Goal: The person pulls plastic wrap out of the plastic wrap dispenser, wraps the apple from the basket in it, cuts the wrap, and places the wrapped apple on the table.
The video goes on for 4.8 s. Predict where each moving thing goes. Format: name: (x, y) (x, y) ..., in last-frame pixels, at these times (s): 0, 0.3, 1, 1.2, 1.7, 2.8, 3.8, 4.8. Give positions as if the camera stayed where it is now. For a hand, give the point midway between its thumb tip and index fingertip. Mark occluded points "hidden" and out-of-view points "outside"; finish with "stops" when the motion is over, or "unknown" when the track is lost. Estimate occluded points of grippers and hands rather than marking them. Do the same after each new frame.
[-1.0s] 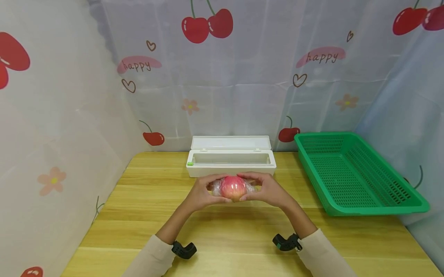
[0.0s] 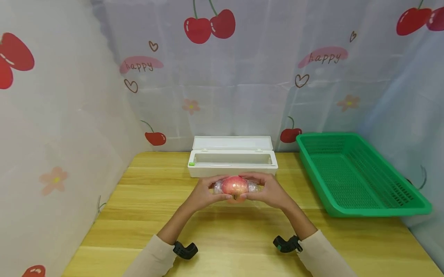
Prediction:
red apple in plastic wrap: (234, 187) (234, 189) (236, 189) (236, 189) (235, 188) (234, 191) (233, 194) (233, 196)
left hand: (233, 186) (232, 184) (235, 191) (234, 191) (233, 190) (232, 192) (231, 195) (231, 197)
right hand: (242, 186) (242, 186) (244, 183) (244, 183) (241, 189) (240, 192) (238, 195) (239, 196)

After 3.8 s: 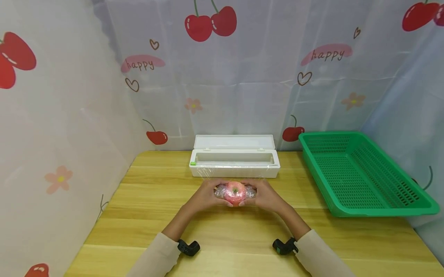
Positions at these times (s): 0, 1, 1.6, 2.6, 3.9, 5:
left hand: (233, 195) (233, 196) (234, 195) (233, 194) (205, 164) (200, 161)

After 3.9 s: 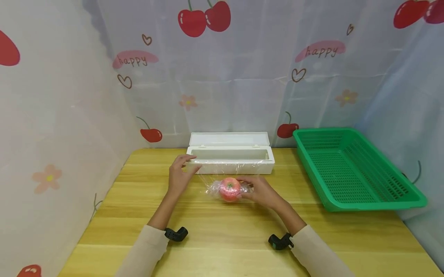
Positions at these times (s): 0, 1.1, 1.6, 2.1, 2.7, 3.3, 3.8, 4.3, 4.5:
green cutter slider: (188, 161) (188, 161) (188, 161) (188, 161) (188, 161) (188, 161) (191, 159) (202, 160) (207, 160)
right hand: (238, 188) (239, 186) (238, 175) (220, 163) (199, 161) (191, 160) (194, 161) (207, 161) (213, 162)

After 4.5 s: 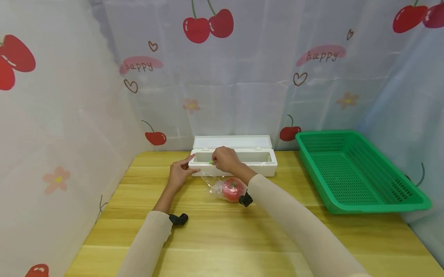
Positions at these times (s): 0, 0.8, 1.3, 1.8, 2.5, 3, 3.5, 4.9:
green cutter slider: (211, 162) (236, 162) (252, 162) (259, 162) (269, 161) (272, 162) stops
left hand: (198, 162) (199, 162) (198, 162) (198, 161) (199, 161) (199, 161) (199, 161) (201, 172)
right hand: (216, 164) (239, 162) (254, 161) (260, 161) (273, 160) (277, 160) (281, 160) (265, 172)

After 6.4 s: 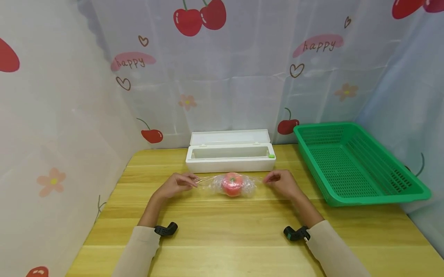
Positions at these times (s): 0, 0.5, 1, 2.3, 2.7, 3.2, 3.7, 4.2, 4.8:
red apple in plastic wrap: (232, 184) (232, 184) (232, 184) (232, 185) (232, 184) (232, 184) (233, 182) (233, 174) (232, 170)
left hand: (196, 187) (195, 170) (224, 171) (230, 182) (231, 181) (230, 181) (230, 179) (229, 172) (228, 168)
right hand: (269, 182) (273, 169) (252, 169) (240, 182) (238, 181) (239, 181) (240, 178) (239, 171) (242, 167)

